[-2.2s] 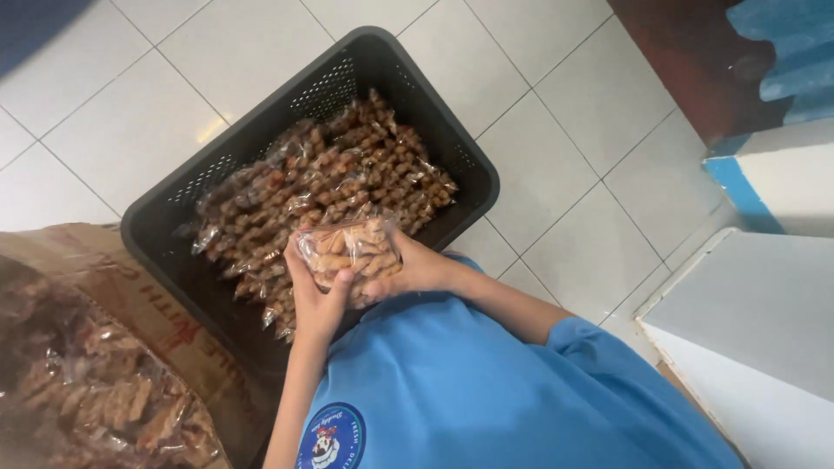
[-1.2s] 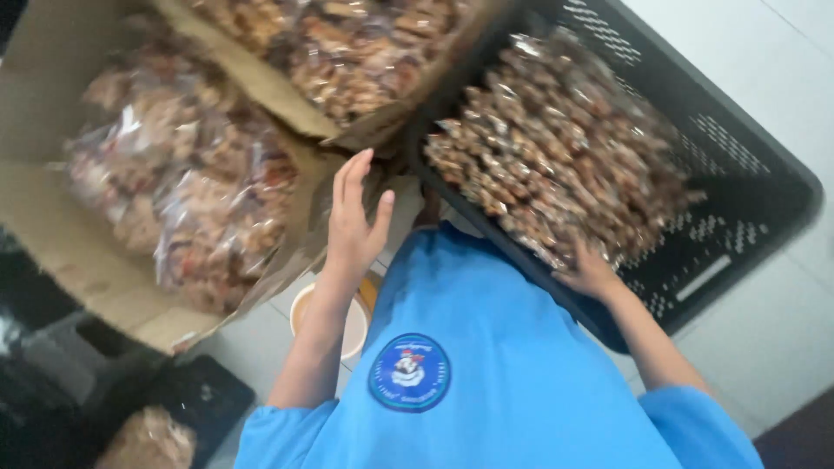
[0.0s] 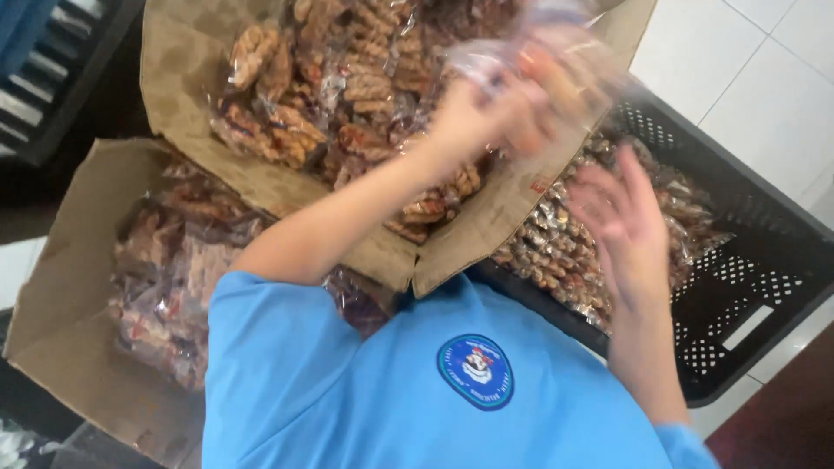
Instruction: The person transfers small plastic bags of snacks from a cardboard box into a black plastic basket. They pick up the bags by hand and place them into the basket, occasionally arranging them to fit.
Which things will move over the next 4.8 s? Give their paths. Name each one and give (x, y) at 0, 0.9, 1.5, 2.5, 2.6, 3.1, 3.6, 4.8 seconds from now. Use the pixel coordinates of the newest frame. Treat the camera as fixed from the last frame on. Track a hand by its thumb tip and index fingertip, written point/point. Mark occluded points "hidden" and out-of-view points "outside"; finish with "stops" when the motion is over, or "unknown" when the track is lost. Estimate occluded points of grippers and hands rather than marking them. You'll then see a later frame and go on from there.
clear bag of twisted snacks: (554, 78) (615, 253) (624, 287) (773, 446) (759, 426) (729, 359) (653, 317) hidden
clear bag of twisted snacks: hidden (440, 104) (567, 220) (797, 423) (781, 406) (744, 348) (664, 300) hidden
left hand: (526, 90)/(524, 76) (453, 114)/(424, 113) (561, 260)/(554, 221) (746, 456)/(809, 427) (719, 446)/(767, 393) (702, 394)/(712, 335) (586, 361)/(580, 337) (443, 61)/(402, 12)
right hand: (604, 209)/(612, 158) (603, 258)/(608, 252) (664, 293)/(631, 257) outside/(790, 364) (815, 438)/(750, 383) (718, 379)/(758, 350) (647, 320)/(647, 291) (601, 319)/(607, 313)

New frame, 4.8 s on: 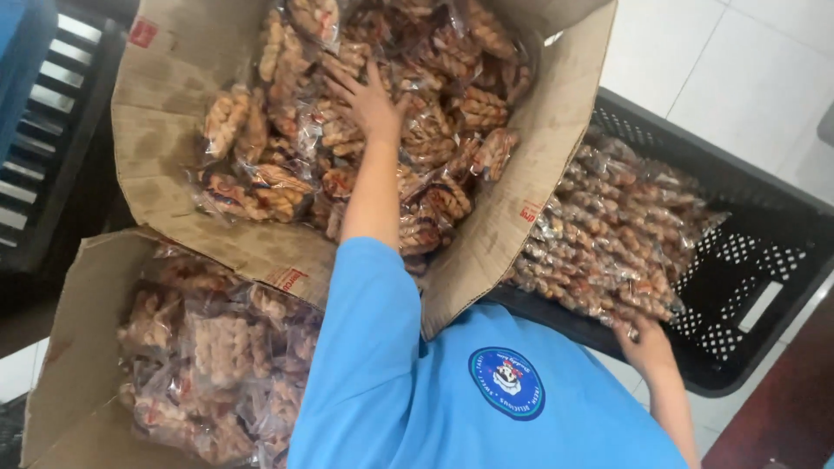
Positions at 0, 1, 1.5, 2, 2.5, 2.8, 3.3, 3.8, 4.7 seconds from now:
clear bag of twisted snacks: hidden (614, 330) (693, 376) (797, 358) outside (691, 275) (670, 282) (670, 283) hidden
clear bag of twisted snacks: hidden (548, 243) (702, 326) (817, 336) outside (723, 269) (683, 270) (663, 261) hidden
left hand: (413, 92)/(364, 52) (526, 309)/(503, 240) (650, 337)/(644, 296) (827, 384)/(778, 287) outside/(825, 271) (708, 287)/(733, 257) (665, 293)/(685, 263) (653, 287)/(669, 255) (298, 113)/(303, 73)
right hand: (613, 321)/(618, 314) (627, 354)/(603, 270) (786, 382)/(738, 308) (819, 361)/(822, 324) outside (671, 292)/(671, 279) (668, 298)/(663, 295) (684, 302)/(702, 276) (652, 300)/(666, 282)

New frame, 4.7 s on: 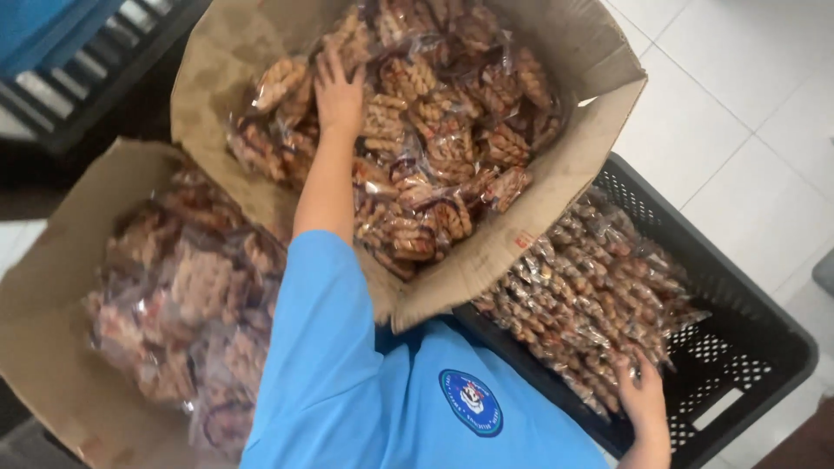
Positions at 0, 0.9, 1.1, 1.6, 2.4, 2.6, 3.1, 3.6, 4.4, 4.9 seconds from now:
clear bag of twisted snacks: hidden (622, 339) (722, 400) (698, 421) (717, 436) (677, 435) (668, 412) (680, 438) (764, 377) (666, 324)
clear bag of twisted snacks: hidden (624, 277) (650, 323) (658, 372) (650, 346) (682, 392) (666, 336) (688, 402) (774, 361) (676, 312)
left hand: (351, 95)/(366, 62) (603, 353)/(619, 303) (632, 354)/(621, 330) (656, 386)/(646, 349) (647, 376)/(661, 327) outside/(710, 430) (651, 357)/(652, 332) (679, 428)/(704, 389) (768, 388)/(762, 334) (653, 345)/(689, 323)
right hand: (620, 359)/(637, 347) (644, 352)/(655, 297) (741, 408)/(697, 363) (717, 430)/(715, 390) (728, 428)/(743, 411) (708, 412)/(702, 387) (662, 416)/(701, 392) (673, 431)/(720, 395) (688, 376)/(713, 375) (677, 357)/(693, 352)

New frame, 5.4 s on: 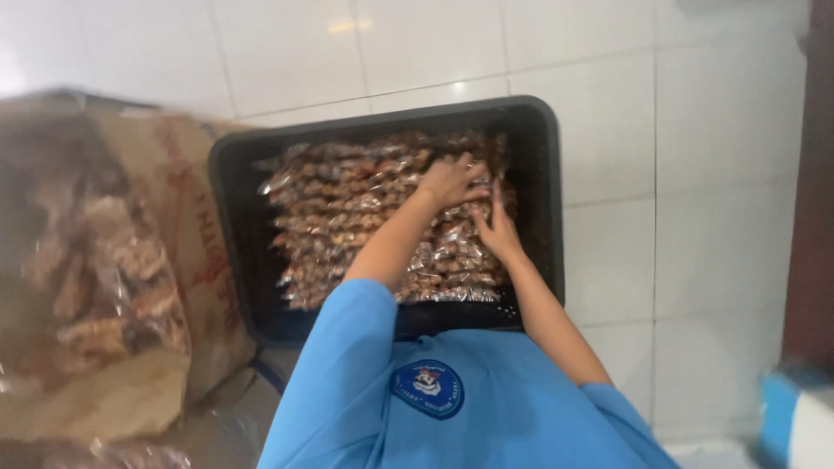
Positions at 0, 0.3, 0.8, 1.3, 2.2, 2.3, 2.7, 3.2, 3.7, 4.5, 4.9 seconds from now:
clear bag of twisted snacks: hidden hidden hidden hidden (382, 273) (394, 278) (403, 286) (362, 272) (346, 272) (425, 246) (456, 158)
clear bag of twisted snacks: hidden hidden hidden hidden (222, 310) (231, 311) (280, 305) (287, 280) (327, 288) (436, 216) (455, 137)
left hand: (487, 193)/(481, 163) (486, 207)/(472, 159) (9, 282)/outside (40, 295)/(34, 284) (164, 330)/(240, 294) (248, 338)/(236, 289) (270, 302)/(284, 303) (300, 304)/(268, 269) (328, 331)/(314, 269) (362, 259)/(385, 209) (455, 196)/(445, 170)
right hand: (471, 214)/(491, 181) (475, 209)/(482, 183) (378, 238)/(370, 220) (322, 261)/(311, 250) (398, 263)/(376, 237) (395, 275)/(408, 254) (414, 289)/(410, 259) (358, 301)/(372, 248) (323, 295)/(357, 257) (433, 279)/(448, 223) (479, 162)/(450, 134)

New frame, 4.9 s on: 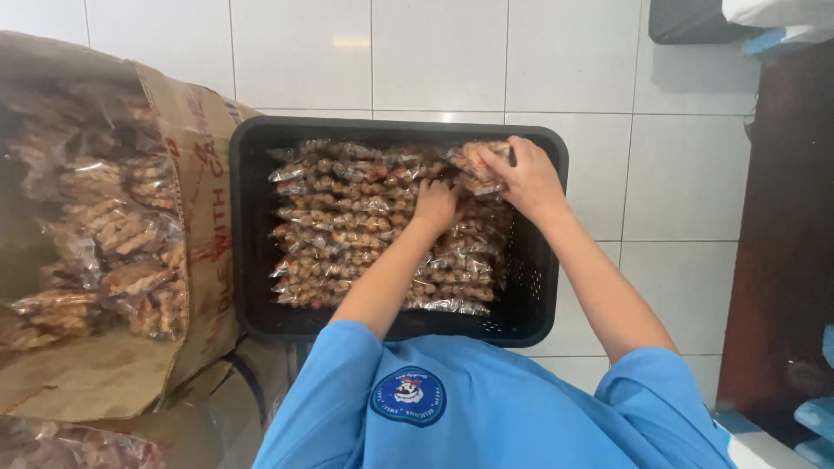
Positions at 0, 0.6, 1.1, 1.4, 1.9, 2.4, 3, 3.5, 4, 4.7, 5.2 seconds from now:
clear bag of twisted snacks: (480, 175) (463, 170) (478, 174) hidden hidden hidden hidden hidden hidden hidden hidden
clear bag of twisted snacks: (482, 155) (465, 155) (482, 158) hidden hidden hidden hidden hidden hidden hidden hidden
clear bag of twisted snacks: hidden hidden hidden hidden hidden hidden hidden hidden hidden (46, 176) (191, 219)
left hand: (465, 212)/(458, 186) (458, 217)/(458, 198) (477, 191)/(502, 168) (451, 179)/(475, 169) (482, 176)/(484, 171) (519, 208)/(510, 187) (489, 229)/(504, 189) (465, 220)/(470, 197) (66, 179)/(69, 170) (12, 208)/(20, 159) (179, 259)/(184, 230)
right hand: (498, 182)/(481, 151) (465, 181)/(453, 156) (506, 182)/(509, 169) (517, 183)/(518, 174) (482, 196)/(495, 181) (508, 219)/(500, 223) (497, 245)/(491, 256) (480, 248)/(464, 258) (503, 246)/(510, 241) (88, 233)/(116, 187) (155, 231)/(209, 179)

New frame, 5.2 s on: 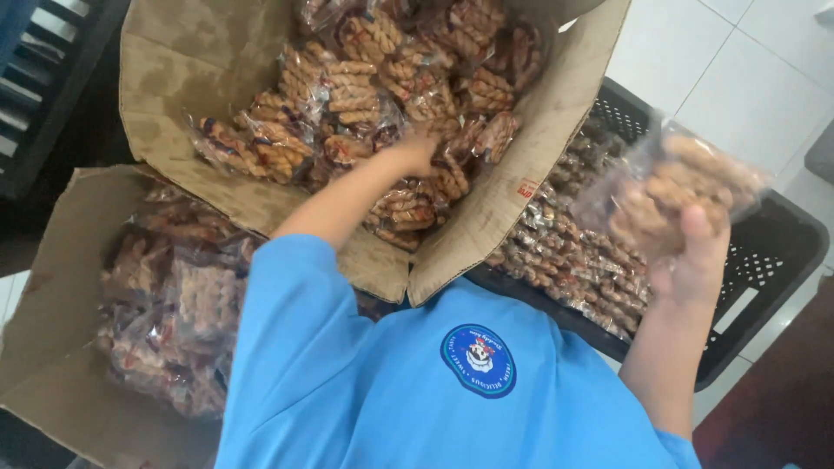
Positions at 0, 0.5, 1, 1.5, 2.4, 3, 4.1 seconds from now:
clear bag of twisted snacks: (678, 189) (639, 251) (654, 346) (818, 309) (653, 346) (650, 305) (716, 228)
clear bag of twisted snacks: (437, 154) (467, 136) (604, 251) (625, 306) (615, 296) (660, 285) (715, 216)
left hand: (435, 168)/(441, 140) (470, 152)/(455, 115) (595, 275)/(579, 240) (616, 277)/(616, 278) (610, 289)/(609, 268) (658, 300)/(640, 246) (460, 249)/(450, 219)
right hand: (664, 188)/(700, 157) (639, 236)/(638, 246) (653, 368)/(664, 286) (798, 312)/outside (641, 340)/(661, 291) (639, 305)/(723, 265) (695, 222)/(724, 207)

